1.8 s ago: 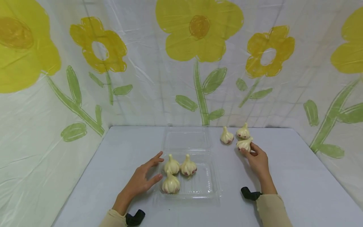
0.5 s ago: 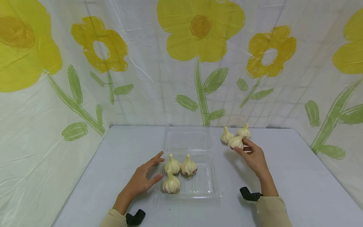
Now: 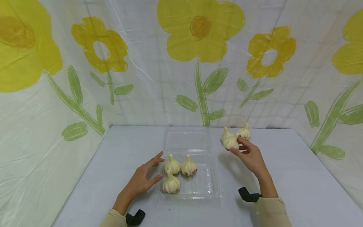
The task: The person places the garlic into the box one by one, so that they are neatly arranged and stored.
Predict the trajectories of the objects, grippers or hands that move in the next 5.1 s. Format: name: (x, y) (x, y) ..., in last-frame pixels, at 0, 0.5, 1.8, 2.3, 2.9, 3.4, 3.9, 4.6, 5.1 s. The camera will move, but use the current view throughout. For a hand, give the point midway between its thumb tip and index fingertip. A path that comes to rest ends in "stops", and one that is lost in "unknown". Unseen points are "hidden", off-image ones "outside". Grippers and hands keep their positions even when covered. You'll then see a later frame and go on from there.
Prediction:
white garlic bulb: (230, 143) (225, 144) (202, 162) (192, 174) (190, 181) stops
right hand: (231, 144) (225, 145) (202, 164) (191, 174) (187, 180) (186, 182) (186, 182) (196, 171) (205, 164)

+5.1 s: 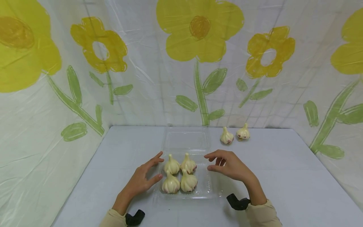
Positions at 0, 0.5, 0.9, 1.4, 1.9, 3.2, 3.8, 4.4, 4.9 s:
white garlic bulb: (227, 137) (227, 137) (227, 137) (227, 137) (226, 137) (223, 136) (212, 146) (206, 158) (203, 164)
right hand: (204, 164) (217, 153) (226, 146) (229, 140) (226, 136) (222, 136) (212, 147) (207, 159) (203, 165)

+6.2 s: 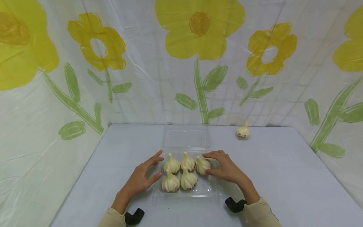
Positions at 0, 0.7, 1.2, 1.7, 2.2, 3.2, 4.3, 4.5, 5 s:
white garlic bulb: (243, 132) (243, 132) (243, 132) (243, 132) (243, 132) (243, 131) (234, 134) (231, 137) (226, 143)
right hand: (202, 165) (213, 154) (227, 144) (239, 137) (245, 133) (243, 131) (234, 135) (232, 137) (227, 143)

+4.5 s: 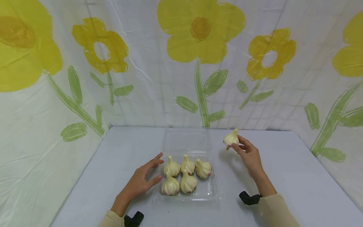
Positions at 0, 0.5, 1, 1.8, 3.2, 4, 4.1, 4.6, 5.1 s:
white garlic bulb: (231, 139) (226, 145) (215, 159) (207, 180) (204, 185) stops
right hand: (232, 140) (227, 146) (217, 159) (206, 179) (211, 158) (206, 141) (206, 140) (207, 134) (212, 140)

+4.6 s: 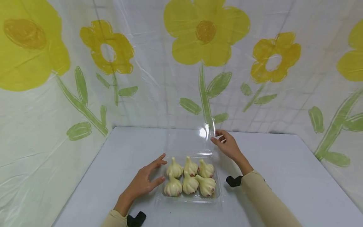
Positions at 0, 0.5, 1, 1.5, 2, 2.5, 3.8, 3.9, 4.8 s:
white garlic bulb: (190, 185) (190, 185) (190, 185) (190, 185) (190, 185) (191, 180) (193, 165) (193, 163) (192, 160)
white garlic bulb: (206, 170) (206, 170) (206, 170) (206, 170) (206, 170) (206, 165) (207, 152) (207, 151) (206, 148)
white garlic bulb: (207, 187) (207, 187) (207, 187) (207, 187) (207, 187) (207, 180) (208, 165) (208, 163) (207, 160)
clear plastic clamshell box: (190, 175) (190, 175) (190, 176) (190, 176) (190, 178) (190, 172) (193, 159) (193, 157) (193, 153)
left hand: (164, 170) (164, 169) (162, 166) (157, 162) (160, 166) (163, 168) (164, 161) (165, 163) (165, 165)
right hand: (210, 135) (215, 142) (219, 156) (221, 166) (217, 174) (215, 171) (219, 163) (219, 164) (217, 165)

